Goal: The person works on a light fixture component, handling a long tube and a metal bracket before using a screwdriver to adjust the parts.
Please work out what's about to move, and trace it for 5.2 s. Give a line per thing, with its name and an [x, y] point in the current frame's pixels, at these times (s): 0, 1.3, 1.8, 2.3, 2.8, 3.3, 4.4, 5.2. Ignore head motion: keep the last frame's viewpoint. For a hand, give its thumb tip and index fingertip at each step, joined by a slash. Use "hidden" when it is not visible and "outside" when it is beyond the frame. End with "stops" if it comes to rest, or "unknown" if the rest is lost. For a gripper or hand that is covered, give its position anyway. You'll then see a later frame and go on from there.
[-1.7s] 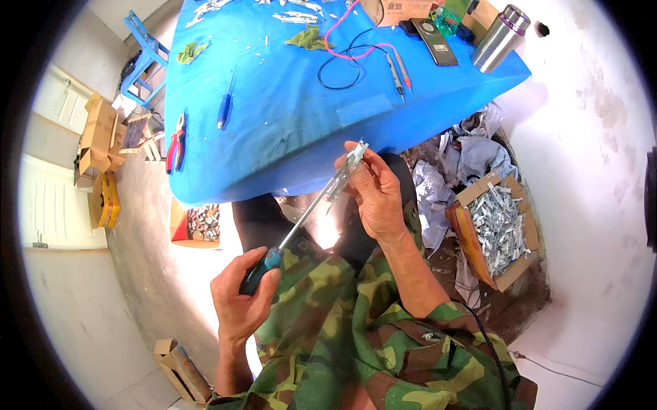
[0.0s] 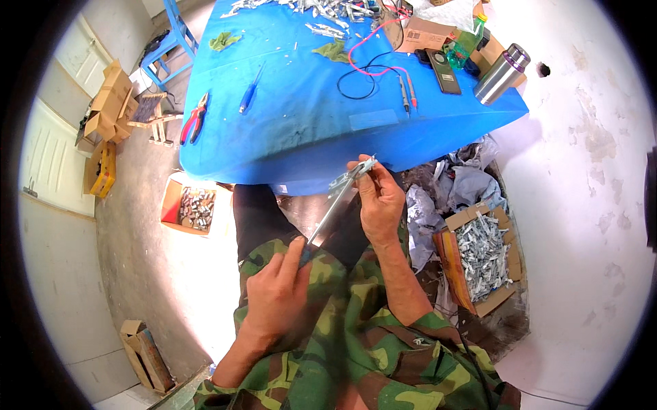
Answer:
teal-handled long screwdriver: [311, 241] [303, 253] [306, 256] [297, 247] [241, 176] [244, 132] [241, 128] [241, 128]
thin metal bracket: [350, 177] [346, 184] [345, 178] [352, 177] [374, 176] [367, 184] [337, 178] [298, 171]
small silver metal cylinder: [362, 169] [360, 182] [361, 185] [370, 182] [386, 169] [375, 177] [345, 185] [358, 180]
white plastic shaft piece: [340, 187] [337, 187] [366, 201] [377, 198] [354, 193] [355, 201] [329, 203] [347, 198]
left hand: [301, 268]/[299, 238] [293, 279]/[289, 255] [298, 282]/[291, 259] [287, 280]/[279, 258] [241, 200]/[232, 186] [237, 151]/[232, 138] [323, 191]/[325, 191] [287, 179]/[294, 189]
right hand: [359, 173]/[360, 157] [349, 195]/[357, 162] [351, 203]/[359, 172] [355, 198]/[367, 169] [381, 175]/[379, 166] [372, 183]/[372, 179] [341, 190]/[339, 178] [360, 187]/[356, 165]

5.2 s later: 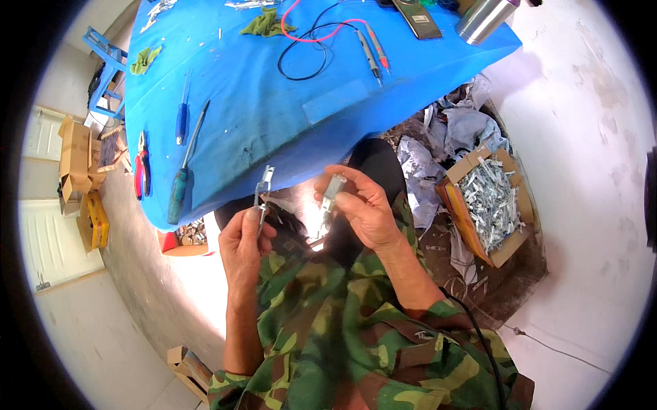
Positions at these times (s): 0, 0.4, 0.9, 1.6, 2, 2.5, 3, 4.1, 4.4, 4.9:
thin metal bracket: [263, 193] [226, 174] [318, 127] hidden hidden hidden hidden hidden hidden hidden
small silver metal cylinder: [335, 188] [342, 188] [354, 178] [372, 193] [339, 256] [325, 282] [310, 287] [297, 283] stops
white plastic shaft piece: [326, 213] [338, 215] [350, 217] [367, 234] [338, 277] hidden hidden hidden hidden hidden
small white end cap: [339, 178] [343, 184] [354, 174] [372, 187] [337, 252] [322, 279] [307, 285] [294, 281] stops
left hand: [252, 209]/[266, 212] [217, 202]/[225, 196] [316, 135]/[312, 117] [318, 221]/[314, 209] [323, 275]/[324, 263] [305, 295]/[308, 294] [299, 298]/[295, 295] [288, 295]/[285, 291] [284, 298]/[283, 293] [282, 290]/[281, 288]
right hand: [339, 197]/[328, 169] [338, 203]/[335, 174] [352, 187]/[347, 174] [369, 207]/[364, 188] [346, 270]/[332, 245] [333, 285]/[309, 266] [322, 291]/[304, 274] [306, 289]/[290, 270] [302, 294]/[290, 275] [301, 292]/[289, 275]

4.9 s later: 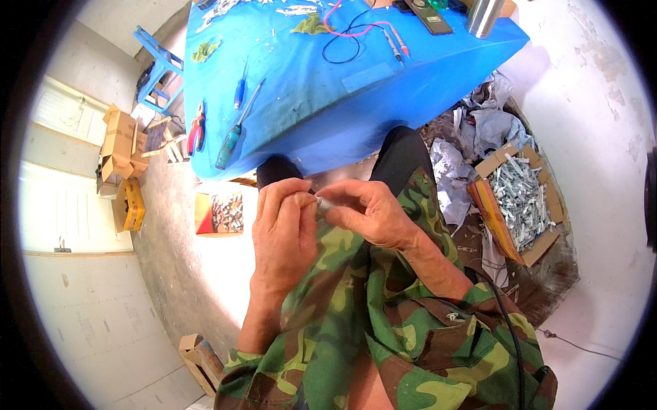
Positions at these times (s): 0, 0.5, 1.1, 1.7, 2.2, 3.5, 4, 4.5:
small silver metal cylinder: [323, 205] [324, 207] [321, 203] [320, 200] [318, 196] [333, 187] [358, 171] [364, 173]
small white end cap: [318, 201] [317, 200] [316, 198] [314, 195] [315, 194] [220, 215] [282, 184] hidden
left hand: [311, 205]/[310, 200] [309, 218]/[315, 203] [307, 203]/[306, 198] [304, 197]/[303, 195] [305, 205]/[303, 186] [225, 188]/[226, 188] [278, 188]/[279, 184] [290, 186]/[288, 180]
right hand: [328, 214]/[319, 199] [327, 217]/[322, 205] [327, 214]/[321, 194] [324, 213]/[320, 193] [324, 213]/[319, 188] [337, 202]/[332, 178] [363, 175]/[360, 159] [365, 176]/[368, 162]

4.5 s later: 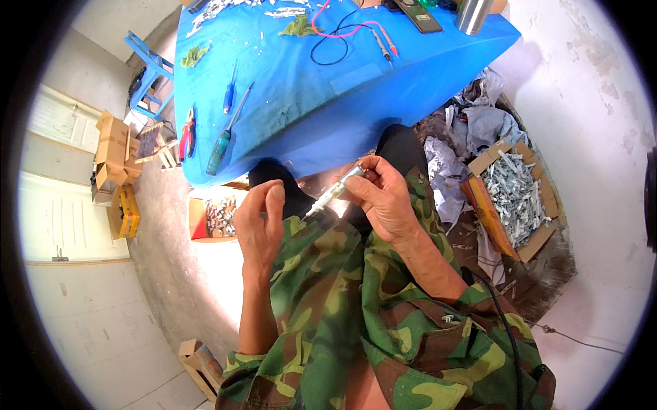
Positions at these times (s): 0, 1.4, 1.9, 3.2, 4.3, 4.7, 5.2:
small silver metal cylinder: [353, 175] [331, 186] [333, 190] [315, 204] [315, 195] stops
white plastic shaft piece: [325, 198] [312, 207] [312, 208] [299, 208] [299, 199] stops
left hand: [280, 192]/[277, 185] [313, 212]/[309, 198] [312, 219]/[308, 205] [300, 215]/[286, 219] [302, 207]/[293, 207] [302, 205]/[301, 204] [296, 206]/[301, 180]
right hand: [354, 178]/[356, 165] [336, 190]/[338, 172] [333, 202]/[334, 166] [316, 214]/[323, 200] [311, 206]/[321, 192] [309, 204]/[317, 191] [306, 201]/[310, 187]

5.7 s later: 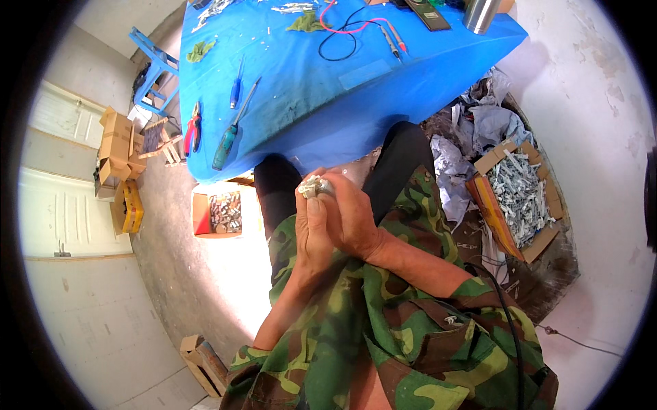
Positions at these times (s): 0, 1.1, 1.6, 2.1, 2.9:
small silver metal cylinder: [324, 187] [324, 188] [341, 168] [352, 168] [402, 152]
white plastic shaft piece: [309, 190] [305, 197] [302, 204] [270, 189] hidden
left hand: [309, 197]/[321, 170] [301, 205]/[300, 191] [298, 212]/[296, 198] [265, 189]/[279, 189] [416, 164]/[398, 122]
right hand: [321, 196]/[322, 179] [326, 194]/[319, 180] [340, 178]/[333, 164] [355, 174]/[341, 165] [406, 155]/[395, 146]

